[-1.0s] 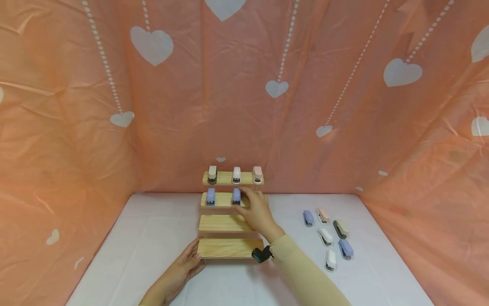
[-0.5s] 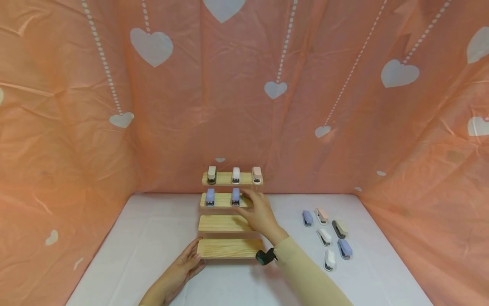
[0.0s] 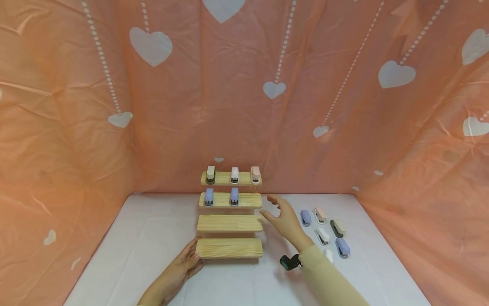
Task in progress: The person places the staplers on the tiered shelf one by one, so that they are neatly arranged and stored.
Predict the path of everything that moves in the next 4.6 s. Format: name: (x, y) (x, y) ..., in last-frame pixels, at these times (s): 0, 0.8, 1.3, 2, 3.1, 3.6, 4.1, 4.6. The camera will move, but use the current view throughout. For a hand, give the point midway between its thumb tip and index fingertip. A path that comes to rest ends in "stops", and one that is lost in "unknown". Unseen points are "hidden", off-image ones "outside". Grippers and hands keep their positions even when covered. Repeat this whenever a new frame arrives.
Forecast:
purple mini stapler: (306, 218) (306, 218) (306, 218) (303, 216) (280, 201) (264, 197) (254, 196) (254, 196)
right hand: (260, 204) (293, 205) (298, 211) (297, 216) (274, 201) (259, 197) (249, 193) (249, 194)

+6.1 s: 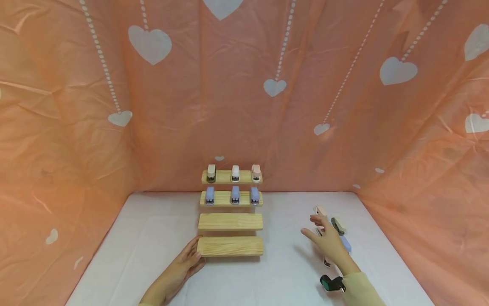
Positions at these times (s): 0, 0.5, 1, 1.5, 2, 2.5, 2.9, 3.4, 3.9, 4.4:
white mini stapler: (321, 231) (321, 231) (323, 233) (319, 233) (317, 233) (312, 230) (295, 227) (276, 224) (260, 222) (243, 222)
right hand: (302, 223) (316, 228) (314, 231) (312, 232) (311, 233) (306, 229) (290, 228) (271, 225) (255, 222) (236, 222)

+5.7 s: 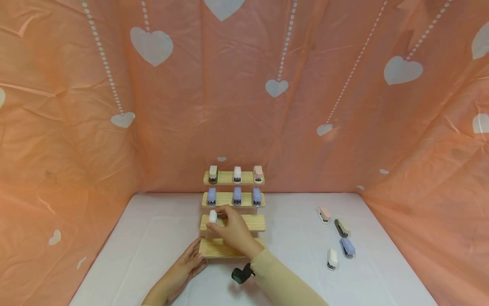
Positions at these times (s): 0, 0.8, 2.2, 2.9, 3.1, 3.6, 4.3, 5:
white mini stapler: (332, 258) (332, 258) (332, 258) (332, 258) (333, 257) (332, 257) (298, 245) (264, 227)
right hand: (207, 218) (206, 218) (307, 240) (325, 251) (325, 254) (325, 256) (292, 242) (258, 226)

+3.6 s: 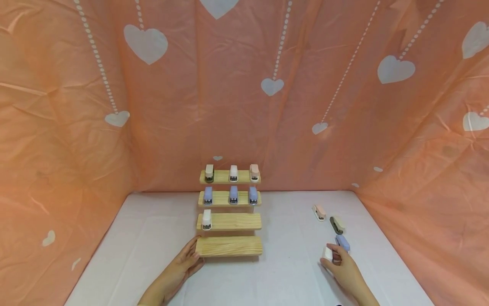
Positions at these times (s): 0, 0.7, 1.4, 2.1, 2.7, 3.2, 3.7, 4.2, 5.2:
white mini stapler: (328, 254) (294, 242) (260, 225) (237, 219) stops
right hand: (321, 253) (289, 239) (254, 224) (230, 218) (228, 219) (228, 218) (231, 220) (257, 225) (321, 232)

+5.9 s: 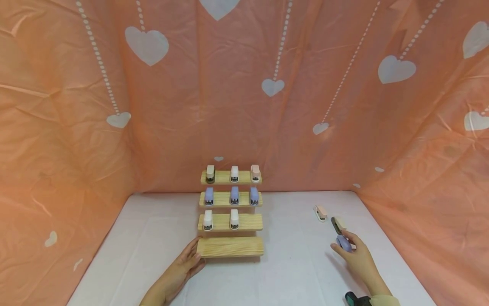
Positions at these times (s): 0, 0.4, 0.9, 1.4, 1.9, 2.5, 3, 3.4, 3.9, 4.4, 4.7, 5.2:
purple mini stapler: (345, 244) (345, 245) (344, 244) (342, 244) (324, 240) (290, 229) (267, 220) (255, 218) stops
right hand: (334, 238) (335, 241) (338, 241) (336, 241) (318, 237) (284, 228) (260, 220) (249, 217) (247, 216) (248, 217) (253, 217) (286, 219)

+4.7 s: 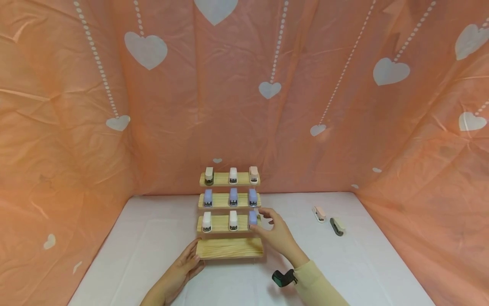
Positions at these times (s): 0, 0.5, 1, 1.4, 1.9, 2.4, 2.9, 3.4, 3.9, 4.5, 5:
cream and dark green mini stapler: (337, 226) (337, 226) (337, 226) (337, 226) (337, 225) (337, 225) (335, 225) (335, 224) (335, 224) (331, 230) (308, 234)
right hand: (252, 218) (285, 220) (312, 217) (327, 220) (333, 220) (332, 222) (334, 222) (334, 223) (332, 223) (329, 226) (304, 232)

